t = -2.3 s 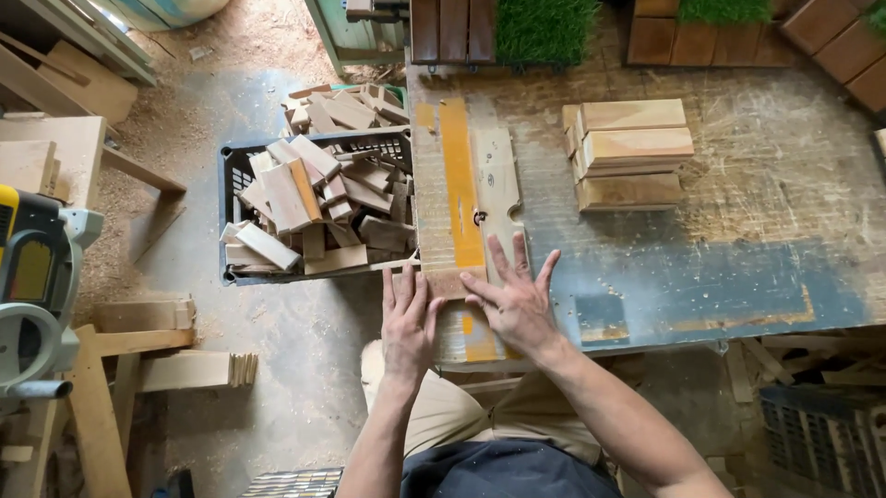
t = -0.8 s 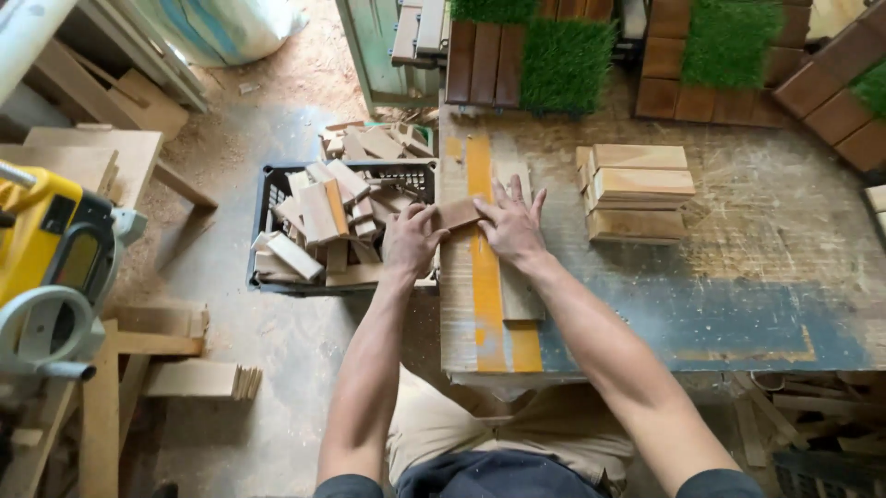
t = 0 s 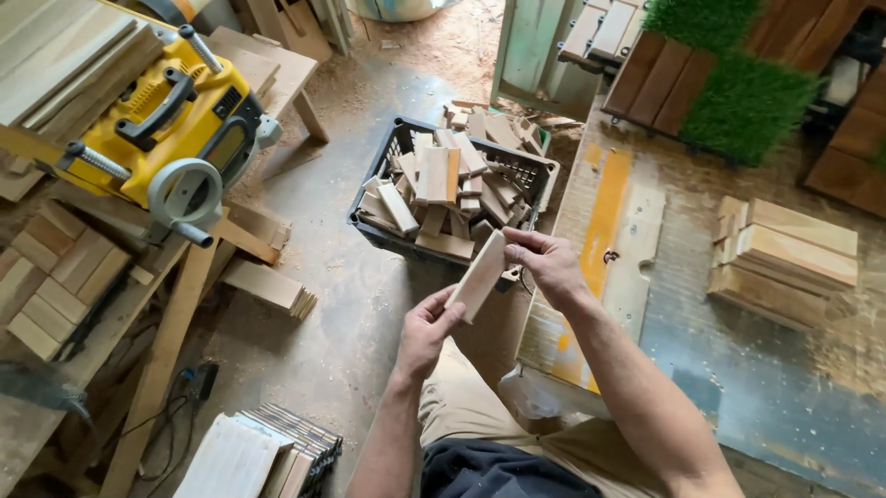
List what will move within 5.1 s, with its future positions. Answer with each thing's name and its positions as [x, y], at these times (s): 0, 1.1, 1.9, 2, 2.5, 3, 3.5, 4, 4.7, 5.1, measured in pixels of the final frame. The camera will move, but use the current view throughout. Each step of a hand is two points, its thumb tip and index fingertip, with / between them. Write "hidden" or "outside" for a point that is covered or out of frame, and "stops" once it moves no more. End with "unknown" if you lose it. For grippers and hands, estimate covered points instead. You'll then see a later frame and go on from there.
tan wooden slat: [766, 296] [766, 296] [623, 281] [590, 276] [553, 293] [561, 277] [568, 240] [575, 218] [582, 241] [554, 307]
left hand: [460, 306]/[458, 286] [637, 267]/[634, 245] [588, 298]/[580, 271] [556, 287]/[545, 263] [531, 279]/[517, 269] [565, 288]/[559, 262] [571, 253]/[565, 226] [578, 229]/[571, 206] [594, 240]/[568, 219] [539, 304]/[523, 274]
right hand: [501, 249]/[503, 228] [805, 326]/[846, 315] [659, 314]/[677, 299] [623, 306]/[639, 292] [559, 317]/[578, 288] [578, 293]/[587, 271] [584, 253]/[593, 233] [592, 229]/[599, 212] [578, 282]/[611, 244] [573, 326]/[580, 306]

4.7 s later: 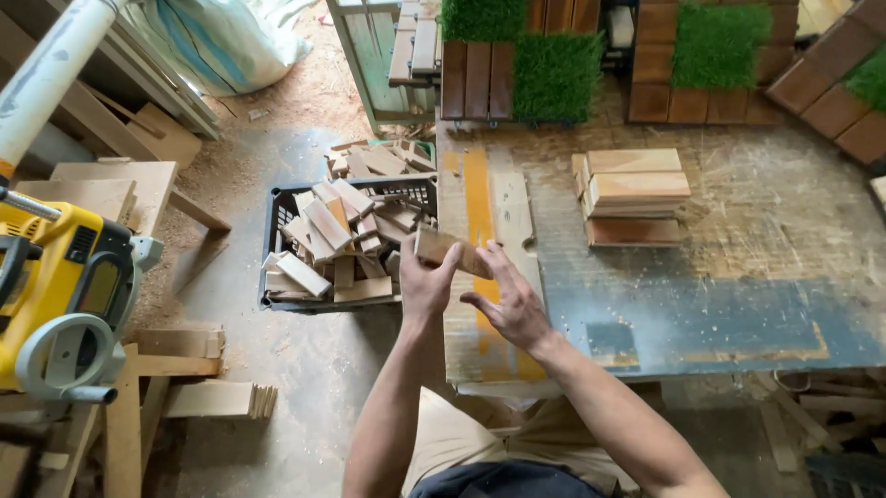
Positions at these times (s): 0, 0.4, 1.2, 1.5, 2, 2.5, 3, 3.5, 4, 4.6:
tan wooden slat: [454, 253] [459, 321] [458, 267] [458, 251] [457, 241] [455, 229] [451, 195] [419, 267] [389, 312] hidden
left hand: [461, 249]/[434, 238] [444, 325]/[420, 302] [462, 280]/[450, 258] [462, 262]/[449, 241] [462, 254]/[449, 231] [461, 240]/[448, 219] [456, 204]/[444, 187] [425, 292]/[413, 281] [372, 331]/[389, 319] [388, 280]/[384, 284]
right hand: [463, 293]/[476, 247] [478, 334]/[479, 312] [471, 280]/[476, 262] [471, 261]/[475, 243] [470, 251]/[473, 233] [470, 236]/[472, 220] [467, 200]/[464, 183] [437, 277]/[418, 271] [413, 327]/[396, 300] [534, 300]/[530, 273]

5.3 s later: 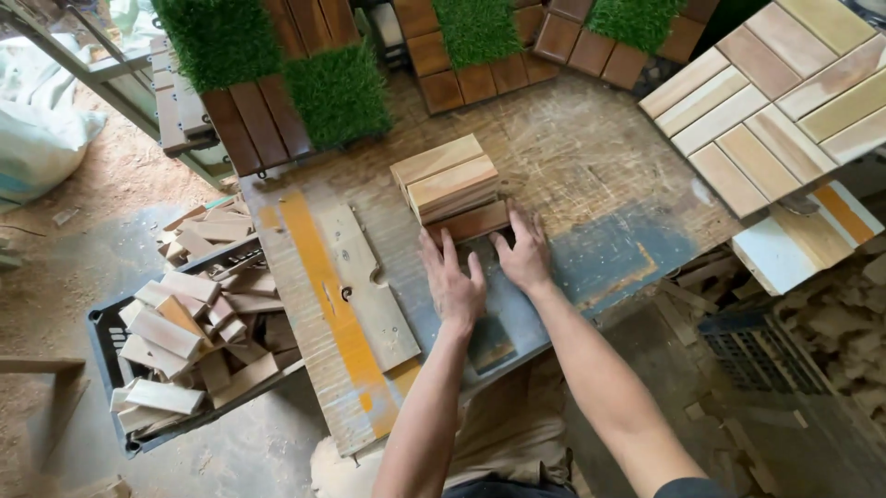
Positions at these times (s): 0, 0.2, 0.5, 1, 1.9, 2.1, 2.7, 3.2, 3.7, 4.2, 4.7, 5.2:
reddish-brown wooden slat: [468, 224] [470, 229] [448, 269] [336, 386] [317, 353] [310, 329] [304, 313] [295, 281] [289, 244] [309, 340] [335, 395] [321, 347]
left hand: [473, 255]/[444, 229] [466, 259]/[444, 233] [442, 306]/[421, 283] [313, 413]/[282, 402] [323, 363]/[307, 347] [314, 340]/[296, 324] [308, 323]/[289, 308] [300, 289]/[282, 275] [286, 256]/[277, 244] [322, 346]/[303, 346] [331, 401]/[271, 397] [329, 356]/[316, 339]
right hand: [493, 234]/[508, 199] [492, 240]/[508, 207] [483, 276]/[489, 244] [357, 388]/[368, 365] [337, 359]/[336, 328] [327, 334]/[328, 305] [324, 319]/[319, 289] [311, 285]/[308, 258] [298, 250]/[293, 223] [340, 360]/[328, 320] [354, 405]/[342, 376] [339, 357]/[332, 332]

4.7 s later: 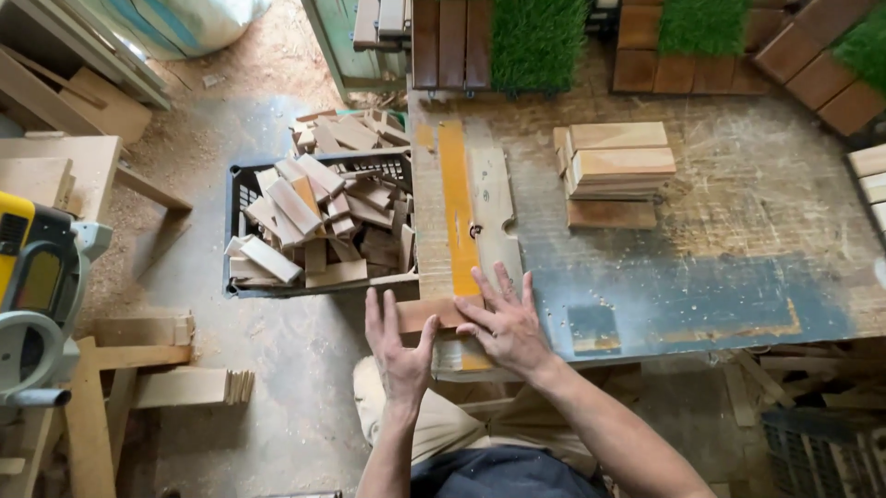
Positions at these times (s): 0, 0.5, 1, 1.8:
reddish-brown wooden slat: [438, 314] [436, 267] [434, 232] [433, 208]
left hand: [435, 317]/[389, 290] [444, 277]/[437, 258] [442, 244]/[434, 225] [441, 220]/[434, 203]
right hand: [457, 329]/[452, 300] [454, 282]/[451, 258] [452, 247]/[447, 224] [451, 222]/[447, 199]

